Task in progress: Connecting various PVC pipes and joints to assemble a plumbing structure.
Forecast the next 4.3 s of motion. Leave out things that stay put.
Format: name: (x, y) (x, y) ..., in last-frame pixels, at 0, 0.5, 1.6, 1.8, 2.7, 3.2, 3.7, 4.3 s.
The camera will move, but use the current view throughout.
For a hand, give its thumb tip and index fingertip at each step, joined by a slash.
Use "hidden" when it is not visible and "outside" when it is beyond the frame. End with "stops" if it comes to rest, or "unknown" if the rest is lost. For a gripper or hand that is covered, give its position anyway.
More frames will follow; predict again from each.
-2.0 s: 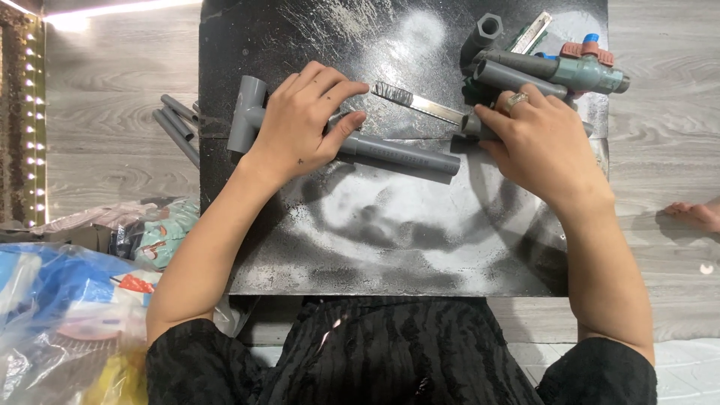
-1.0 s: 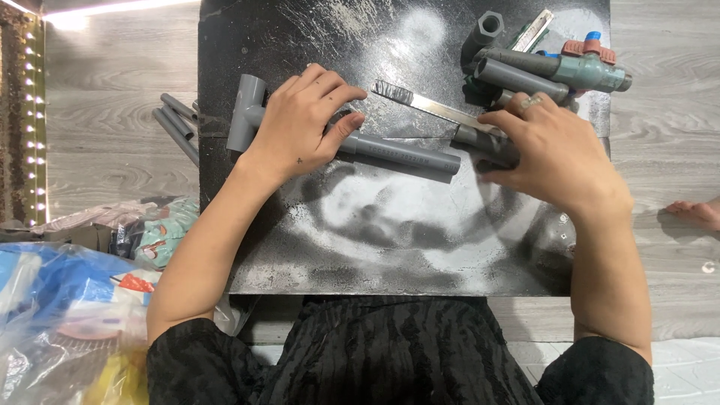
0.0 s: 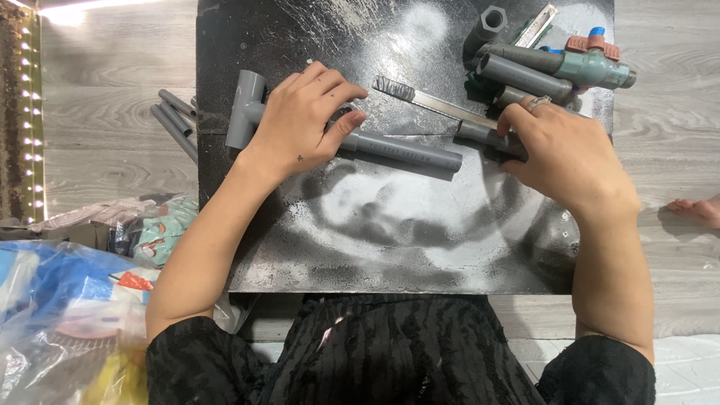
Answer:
gray PVC tee fitting: (248, 110) (248, 108) (231, 105) (234, 113) (277, 92) (277, 93) (279, 106) (320, 94)
gray PVC tee with short pipe stub: (335, 134) (336, 131) (319, 132) (315, 128) (349, 150) (348, 147) (347, 153) (394, 139)
long gray PVC pipe: (405, 153) (407, 151) (390, 174) (391, 168) (515, 109) (512, 126) stops
left hand: (367, 112)/(362, 96) (365, 123)/(337, 107) (334, 100)/(347, 97) (327, 101)/(337, 87) (368, 120)/(376, 119) (369, 119)/(376, 116) (360, 101)/(356, 96) (337, 77)/(327, 62)
right hand: (513, 164)/(512, 130) (456, 176)/(470, 134) (412, 182)/(389, 146) (409, 172)/(386, 139) (517, 130)/(517, 85) (526, 129)/(526, 98) (459, 161)/(468, 158) (403, 162)/(417, 121)

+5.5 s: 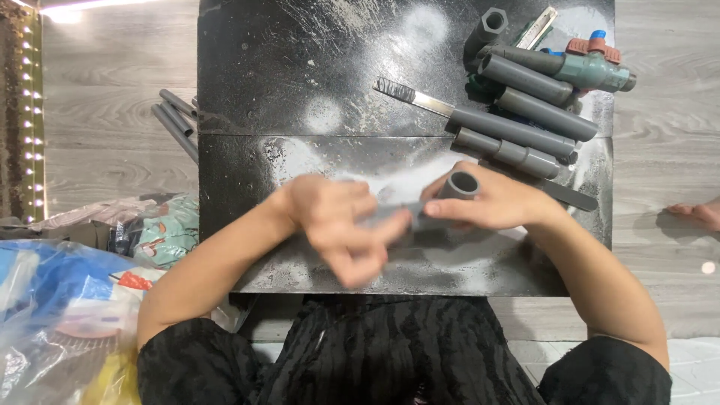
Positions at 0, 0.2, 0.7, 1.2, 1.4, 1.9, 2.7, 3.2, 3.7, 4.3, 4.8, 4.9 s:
gray PVC tee fitting: (366, 225) (377, 232) (353, 128) (357, 119) (368, 130) (364, 145) (371, 135) (372, 150) (372, 160) (371, 166) stops
gray PVC tee with short pipe stub: (452, 200) (457, 213) (449, 171) (482, 134) (461, 143) (463, 138) (455, 156) (448, 162) (443, 171) (430, 169) (439, 176) (440, 174)
left hand: (389, 238)/(379, 244) (407, 241)/(392, 285) (398, 155)/(380, 96) (377, 150)/(345, 79) (378, 154)/(369, 100) (400, 153)/(386, 125) (397, 148)/(397, 115) (399, 162)/(401, 127) (402, 167)/(408, 138) (397, 173)/(407, 155) (398, 179)/(400, 159) (400, 186)/(398, 154)
right hand: (428, 209)/(446, 235) (437, 221)/(453, 235) (426, 163)/(439, 134) (451, 130)/(475, 94) (436, 142)/(455, 115) (440, 141)/(453, 113) (432, 154)/(449, 138) (432, 163)/(447, 154) (422, 171)/(435, 169) (424, 185)/(429, 185) (417, 174)/(424, 154) (418, 168)/(424, 142)

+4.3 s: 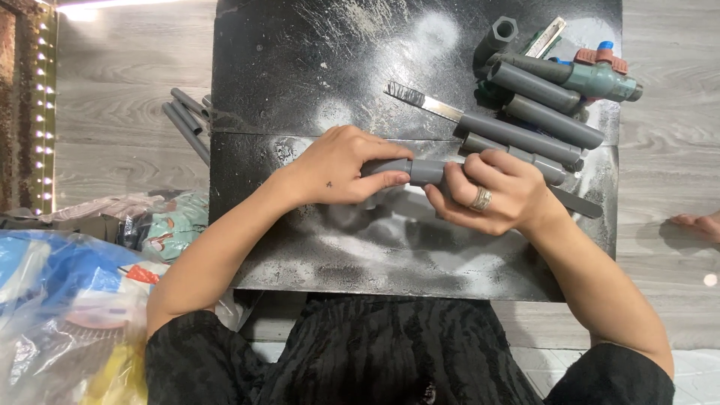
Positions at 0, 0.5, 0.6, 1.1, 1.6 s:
gray PVC tee fitting: (380, 170) (378, 170) (379, 171) (385, 167) (386, 136)
gray PVC tee with short pipe stub: (439, 174) (447, 182) (448, 180) (454, 181) (471, 154)
left hand: (406, 178)/(416, 161) (406, 184)/(408, 165) (408, 191)/(407, 160) (406, 177)/(418, 139) (405, 154)/(385, 68)
right hand: (433, 190)/(437, 190) (426, 179)/(433, 160) (427, 174)/(433, 149) (435, 181)/(435, 150) (440, 166)/(443, 143)

